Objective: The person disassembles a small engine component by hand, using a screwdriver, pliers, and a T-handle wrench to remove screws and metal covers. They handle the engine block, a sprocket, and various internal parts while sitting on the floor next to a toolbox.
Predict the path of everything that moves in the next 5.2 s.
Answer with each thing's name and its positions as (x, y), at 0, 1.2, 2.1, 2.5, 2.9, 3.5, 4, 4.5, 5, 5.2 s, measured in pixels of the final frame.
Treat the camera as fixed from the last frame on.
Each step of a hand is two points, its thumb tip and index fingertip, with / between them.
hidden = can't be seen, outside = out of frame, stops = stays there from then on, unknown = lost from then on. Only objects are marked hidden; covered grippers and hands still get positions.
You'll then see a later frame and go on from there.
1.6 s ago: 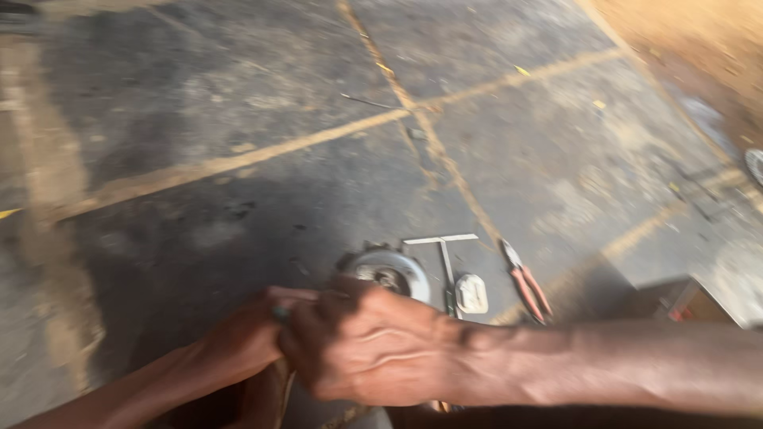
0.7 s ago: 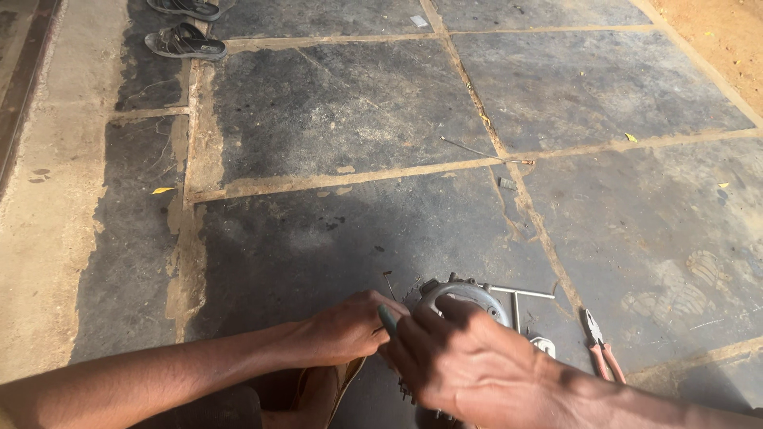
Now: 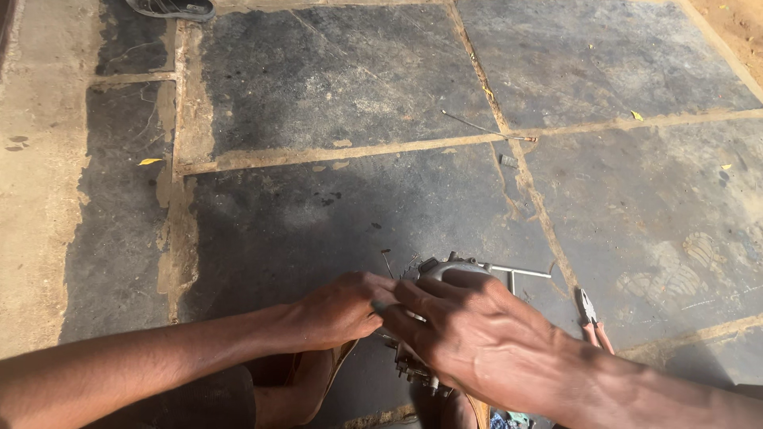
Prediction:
small engine block: (446, 312) (425, 349) (413, 330) (445, 298) (456, 303) (466, 296) (397, 276) (423, 294) (458, 291) (454, 289)
teal-handled screwdriver: (381, 306) hidden (418, 328) (409, 321) (409, 309) hidden hidden (381, 289) hidden hidden
left hand: (393, 321)/(399, 321) (386, 314)/(381, 317) (500, 343)/(500, 318) (509, 282)/(488, 260) (514, 303)/(473, 251) (513, 302)/(493, 235) (502, 291)/(488, 240) (502, 276)/(491, 252) (488, 277)/(484, 246) (487, 278)/(485, 244)
right hand: (434, 335)/(393, 311) (498, 337)/(416, 307) (472, 300)/(414, 271) (450, 310)/(422, 262) (421, 338)/(385, 307) (403, 337)/(390, 351) (378, 286)/(346, 272) (405, 283)/(377, 267) (371, 310)/(391, 283) (372, 307)/(397, 284)

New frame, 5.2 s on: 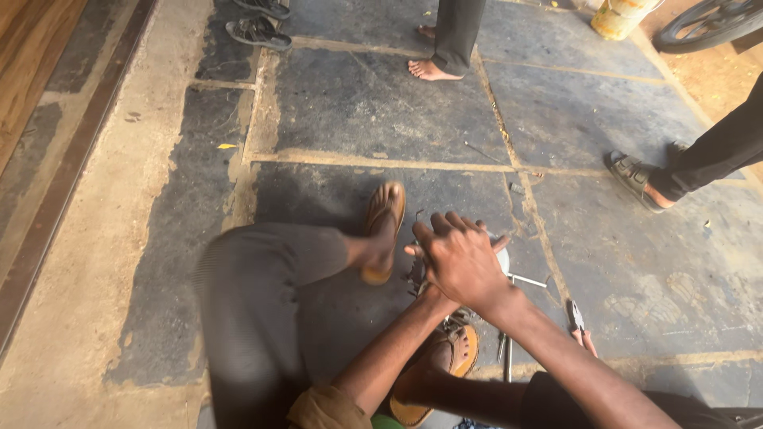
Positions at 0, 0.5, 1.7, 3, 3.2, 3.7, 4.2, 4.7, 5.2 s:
small engine block: (467, 268) (469, 262) (459, 275) (464, 256) (459, 251) (457, 249) (459, 249) (463, 262) (466, 259)
teal-handled screwdriver: hidden hidden hidden (553, 249) (535, 260) (520, 259) (499, 260) (490, 255) (490, 251)
left hand: (496, 261)/(497, 232) (513, 275)/(505, 224) (509, 263)/(495, 238) (485, 243)/(486, 222) (482, 240)/(482, 219) (480, 241)/(479, 221) (485, 271)/(474, 214) (481, 295)/(483, 223) (483, 292)/(476, 218)
right hand: (407, 250)/(427, 237) (426, 242)/(432, 222) (407, 261)/(418, 221) (570, 238)/(571, 230) (544, 256)/(549, 249) (536, 257)/(534, 247) (502, 276)/(494, 258) (489, 287)/(489, 295) (494, 273)/(489, 282)

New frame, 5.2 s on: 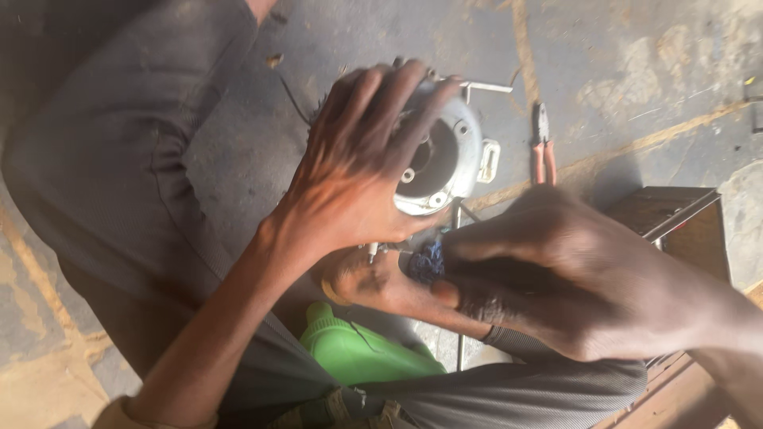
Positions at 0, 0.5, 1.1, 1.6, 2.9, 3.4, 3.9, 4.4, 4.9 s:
small engine block: (415, 164) (420, 169) (421, 155) (415, 160) (437, 171) (386, 145) (387, 148) (387, 142) (401, 143)
teal-handled screwdriver: (472, 216) (584, 147) outside hidden hidden (474, 230) (468, 225) (452, 213) (440, 216)
left hand: (436, 212)/(447, 84) (434, 228)/(445, 92) (442, 221)/(435, 100) (447, 212)/(424, 70) (369, 174)/(327, 87) (304, 164)/(305, 138) (297, 174)/(298, 145) (305, 170)/(298, 145) (290, 168)/(296, 147)
right hand: (475, 294)/(460, 302) (682, 207)/(664, 253) outside/(650, 40) outside/(467, 53) (538, 202)/(514, 202) (485, 232)/(491, 211) (485, 228)/(494, 210) (445, 239)/(455, 223) (528, 185)/(529, 149)

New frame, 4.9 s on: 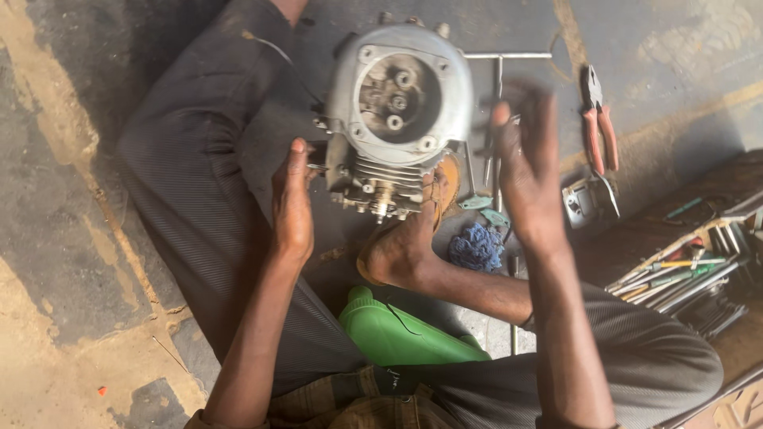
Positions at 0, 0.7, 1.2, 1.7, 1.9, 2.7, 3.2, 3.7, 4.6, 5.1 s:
small engine block: (393, 119) (387, 113) (386, 113) (381, 115) (377, 113) (404, 106) (398, 100) (401, 102) (426, 164) (395, 110)
left hand: (293, 151)/(309, 140) (320, 159)/(319, 168) (313, 153)/(316, 169) (300, 152)/(302, 178) (296, 148)/(293, 162) (309, 138)/(313, 149) (304, 133)/(307, 146) (343, 185)/(332, 148) (354, 220)/(305, 169) (307, 172)/(270, 97)
right hand: (492, 124)/(500, 95) (379, 96)/(408, 38) (385, 94)/(409, 14) (390, 101)/(407, 13) (402, 94)/(414, 14) (437, 96)/(438, 24) (425, 90)/(437, 7) (432, 93)/(422, 5) (487, 178)/(472, 85) (512, 141)/(501, 45)

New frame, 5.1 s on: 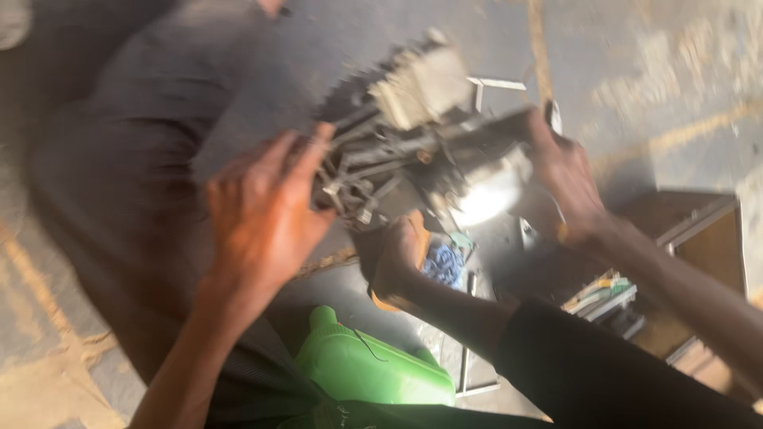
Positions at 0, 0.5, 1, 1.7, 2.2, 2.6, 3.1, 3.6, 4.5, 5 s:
small engine block: (423, 149) (430, 142) (426, 136) (447, 139) (444, 167) (444, 164) (435, 149) (447, 151) (468, 147) (479, 121)
angular metal shield cover: (548, 235) (548, 235) (548, 235) (548, 235) (548, 235) (548, 235) (548, 235) (548, 235) (548, 235) (542, 212)
left hand: (334, 207)/(317, 128) (357, 193)/(348, 118) (385, 232)/(337, 107) (373, 225)/(320, 114) (397, 301)/(378, 197) (405, 276)/(408, 232) (400, 236)/(406, 222) (408, 227)/(351, 181) (426, 218)/(413, 112) (433, 206)/(415, 100)
right hand: (525, 193)/(533, 105) (492, 188)/(519, 96) (499, 195)/(534, 90) (529, 179)/(527, 105) (359, 222)/(353, 211) (373, 220)/(358, 218) (399, 224)/(380, 228) (400, 218)/(370, 219) (592, 133)/(583, 122) (529, 230)/(573, 200)

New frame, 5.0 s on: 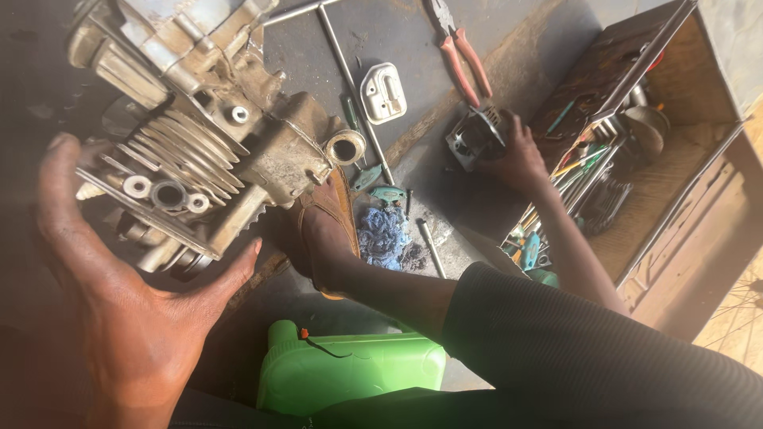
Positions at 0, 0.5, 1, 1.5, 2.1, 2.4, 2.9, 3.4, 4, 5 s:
small engine block: (209, 131) (226, 138) (229, 155) stops
angular metal shield cover: (476, 138) (485, 132) (488, 131) (384, 212) (331, 224) (339, 222) (391, 256) outside hidden (263, 120)
rounded silver valve cover: (383, 93) (383, 93) (383, 93) (383, 93) (373, 85) (436, 87) outside hidden hidden (398, 398)
left hand: (257, 245)/(75, 155) (263, 239)/(103, 158) (272, 248)/(112, 194) (407, 245)/(375, 183) (303, 214)/(322, 197) (289, 214)/(324, 195) (346, 249)/(361, 226) outside/(495, 289) outside/(588, 359) (299, 200)/(385, 55)
right hand: (472, 164)/(507, 109) (472, 153)/(506, 101) (534, 119)/(487, 109) (434, 214)/(426, 167) (365, 115)/(387, 52) (429, 122)/(459, 51) (677, 312)/(742, 137) unknown

